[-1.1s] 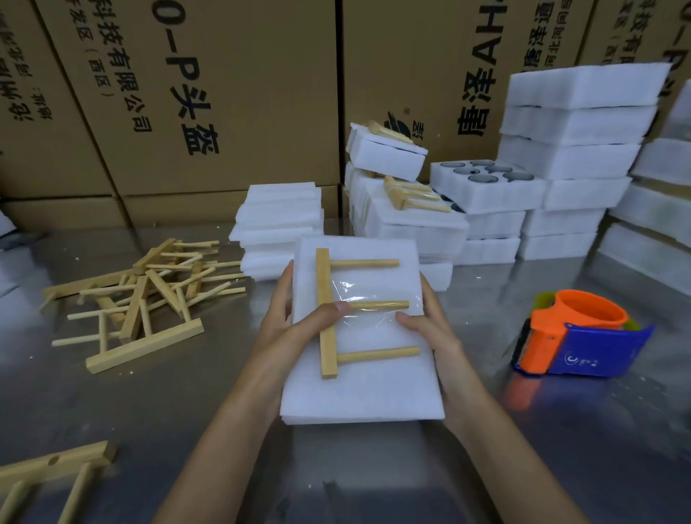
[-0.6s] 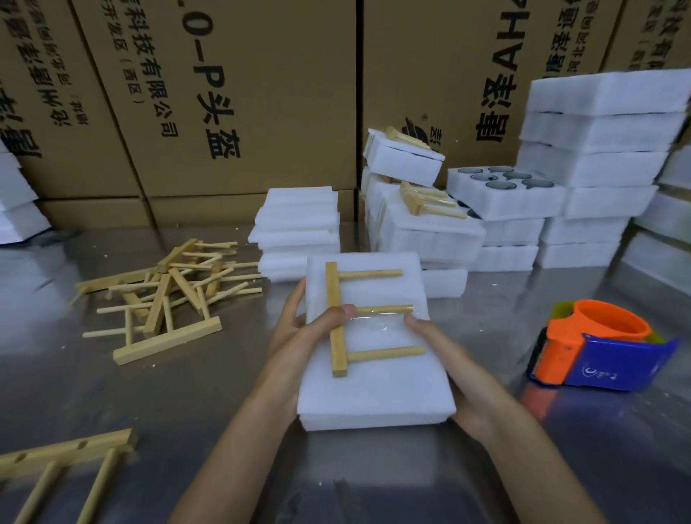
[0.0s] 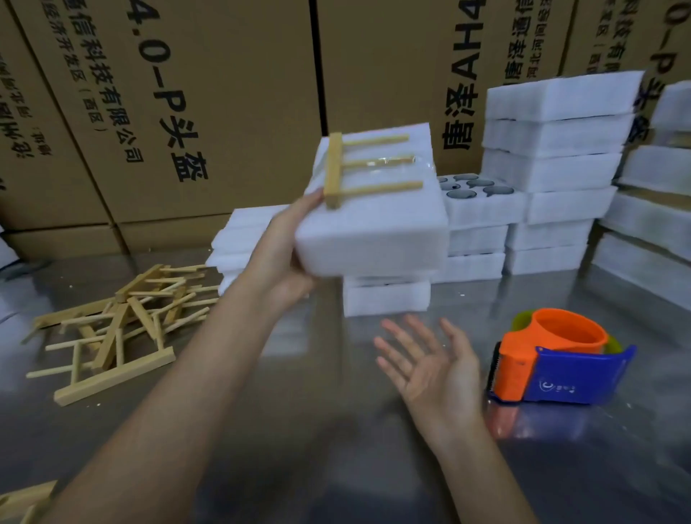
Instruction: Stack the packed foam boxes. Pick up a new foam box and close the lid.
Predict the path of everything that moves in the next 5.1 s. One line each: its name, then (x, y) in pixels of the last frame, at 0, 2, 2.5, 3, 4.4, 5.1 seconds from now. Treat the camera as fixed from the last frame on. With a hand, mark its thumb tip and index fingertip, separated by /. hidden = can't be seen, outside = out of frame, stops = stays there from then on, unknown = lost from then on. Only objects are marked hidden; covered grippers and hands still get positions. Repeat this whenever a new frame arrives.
white foam box with taped wooden rack: (376, 205) (393, 194) stops
white foam box with six cups: (478, 200) hidden hidden hidden (291, 431) (291, 431)
white foam lid sheet: (259, 214) (259, 214) (259, 214) (259, 214) (259, 214) (267, 231)

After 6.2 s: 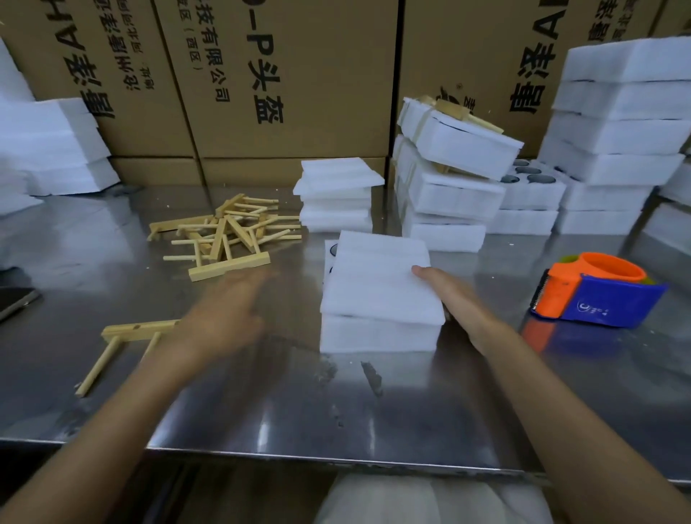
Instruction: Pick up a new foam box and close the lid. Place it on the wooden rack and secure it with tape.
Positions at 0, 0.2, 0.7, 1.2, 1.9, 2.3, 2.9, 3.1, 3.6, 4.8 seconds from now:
three-peg wooden rack: (135, 342) (165, 339) (317, 200) (342, 179) (367, 256) stops
orange and blue tape dispenser: (597, 291) (597, 291) (597, 291) (597, 291) (597, 291) (597, 291) (587, 290) (585, 290) (579, 286) (525, 283)
left hand: (255, 311)/(280, 272) (180, 332)/(205, 322) (312, 186)/(310, 168) (337, 197)/(341, 188) (359, 250)/(343, 214) (360, 252)/(344, 232) (518, 302)/(526, 280) (524, 286)/(531, 289) (499, 275)/(509, 279) (392, 214)/(380, 224)
right hand: (411, 267)/(406, 271) (410, 269)/(406, 260) (403, 272)/(410, 259) (403, 271)/(405, 246) (408, 263)/(412, 240) (428, 259)/(423, 252) (590, 305)/(584, 261) (583, 306)/(590, 261) (579, 286)/(577, 262) (504, 217)/(500, 250)

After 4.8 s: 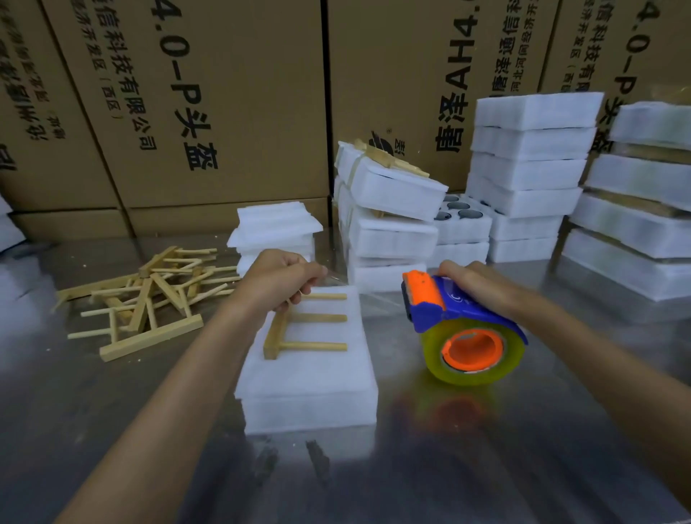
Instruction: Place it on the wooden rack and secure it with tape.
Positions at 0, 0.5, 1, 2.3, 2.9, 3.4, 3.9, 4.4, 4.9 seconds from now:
orange and blue tape dispenser: (464, 327) (452, 331) (436, 309) (435, 319) (436, 322) (440, 321) (442, 325) (451, 316) (497, 322)
left hand: (326, 269)/(313, 283) (327, 268)/(296, 282) (283, 237)/(248, 255) (217, 361)/(213, 352) (243, 335)/(242, 337) (223, 356)/(222, 351) (333, 292)/(330, 268) (351, 306)/(329, 278) (350, 308)/(330, 278)
right hand: (436, 264)/(438, 294) (405, 273)/(449, 302) (396, 241)/(428, 281) (389, 272)/(434, 297) (389, 274)/(437, 293) (393, 272)/(437, 296) (394, 277)/(434, 297) (401, 267)/(423, 286) (444, 273)/(477, 301)

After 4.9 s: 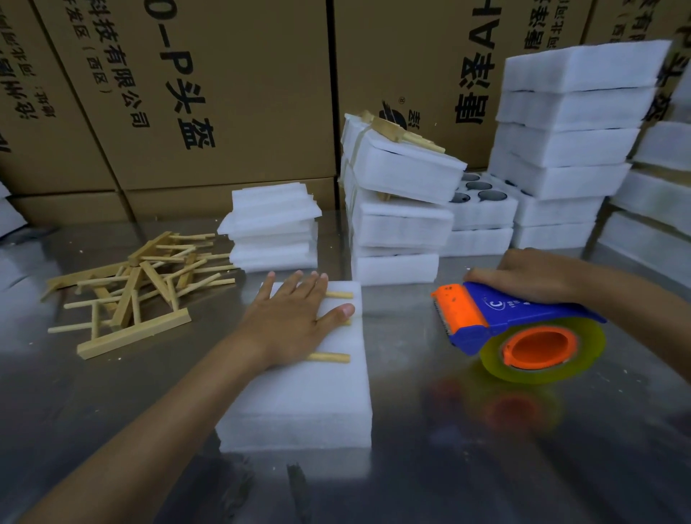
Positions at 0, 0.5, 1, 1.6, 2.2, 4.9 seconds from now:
white foam box with six cups: (298, 387) (298, 387) (298, 387) (298, 387) (298, 387) (325, 360)
white foam lid sheet: (302, 363) (302, 363) (302, 363) (302, 363) (302, 363) (326, 341)
three-peg wooden rack: (318, 326) (318, 326) (318, 326) (318, 326) (318, 326) (321, 307)
orange and blue tape dispenser: (521, 331) (536, 336) (526, 343) (526, 343) (534, 329) (553, 331)
left hand: (345, 310)/(327, 271) (347, 302)/(338, 268) (430, 310)/(416, 325) (423, 281)/(419, 300) (421, 300)/(432, 311) (283, 318)/(301, 314)
right hand: (459, 269)/(498, 301) (467, 277)/(496, 292) (459, 282)/(503, 292) (462, 276)/(512, 287) (535, 301)/(551, 286) (384, 311)/(357, 332)

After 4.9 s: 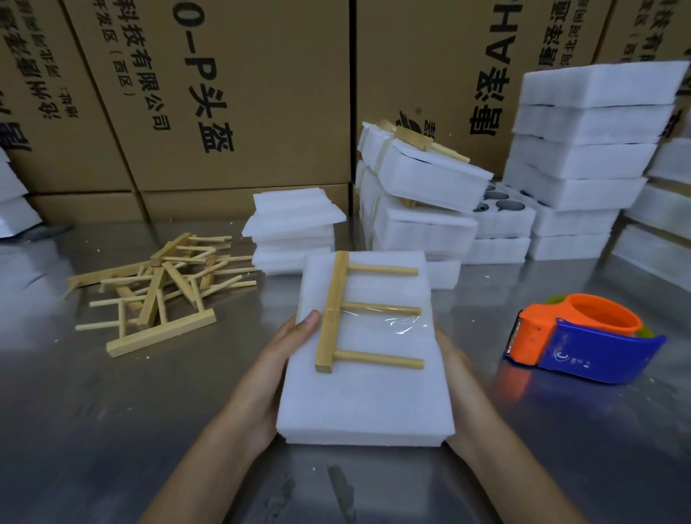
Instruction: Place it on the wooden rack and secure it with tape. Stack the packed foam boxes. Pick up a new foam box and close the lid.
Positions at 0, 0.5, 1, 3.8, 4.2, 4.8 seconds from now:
white foam box with six cups: (365, 361) (287, 379) (112, 436) hidden (59, 405) (59, 405)
white foam lid sheet: (365, 342) (289, 346) (114, 405) hidden (49, 374) (49, 374)
three-peg wooden rack: (357, 309) (289, 317) (106, 369) hidden (67, 348) (67, 348)
white foam box with six cups: (501, 212) (501, 212) (501, 212) (538, 225) (594, 230) (384, 283)
left hand: (321, 319)/(334, 317) (250, 310)/(265, 337) (118, 324)/(108, 343) (529, 243)/(550, 211) (561, 241)/(577, 207) (328, 315)/(330, 250)
right hand: (418, 315)/(391, 335) (343, 354)/(325, 335) (133, 431)/(169, 364) unknown

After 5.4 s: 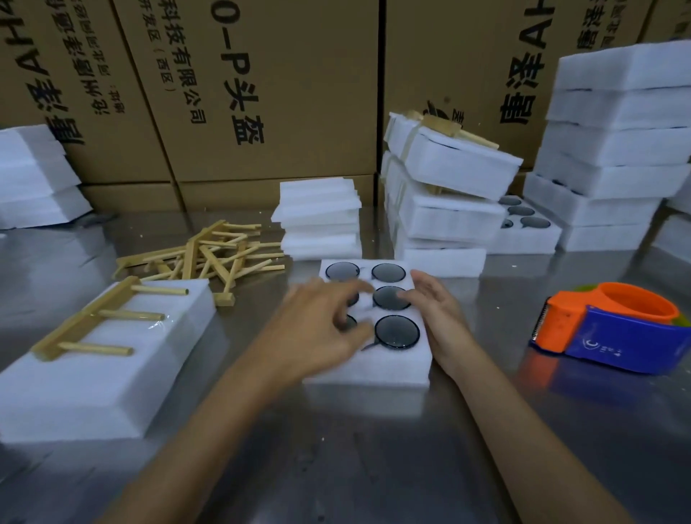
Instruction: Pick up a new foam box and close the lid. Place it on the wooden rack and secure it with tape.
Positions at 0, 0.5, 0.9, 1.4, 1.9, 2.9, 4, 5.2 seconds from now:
orange and blue tape dispenser: (612, 327) (612, 327) (612, 327) (612, 327) (612, 327) (612, 327) (612, 327) (611, 353)
white foam box with six cups: (370, 322) (361, 322) (377, 334) (363, 339) (363, 340) (366, 338) (353, 336) (353, 336)
white foam lid sheet: (316, 197) (321, 193) (372, 286) (358, 308) (357, 316) (365, 318) (348, 314) (348, 314)
three-peg wooden rack: (221, 293) (221, 293) (221, 293) (233, 275) (246, 255) (359, 297) (344, 288) (344, 288)
left hand: (368, 320)/(376, 288) (301, 214)/(306, 195) (354, 325)/(369, 284) (268, 270)/(260, 253) (257, 257)/(253, 233) (354, 282)/(358, 261) (467, 257)/(472, 224) (558, 340)/(566, 333)
right hand: (398, 292)/(405, 276) (394, 293)/(398, 271) (406, 285)/(397, 276) (398, 282)/(399, 268) (396, 284)/(397, 269) (396, 280)/(397, 268) (636, 272)/(615, 284) (653, 319)/(646, 347)

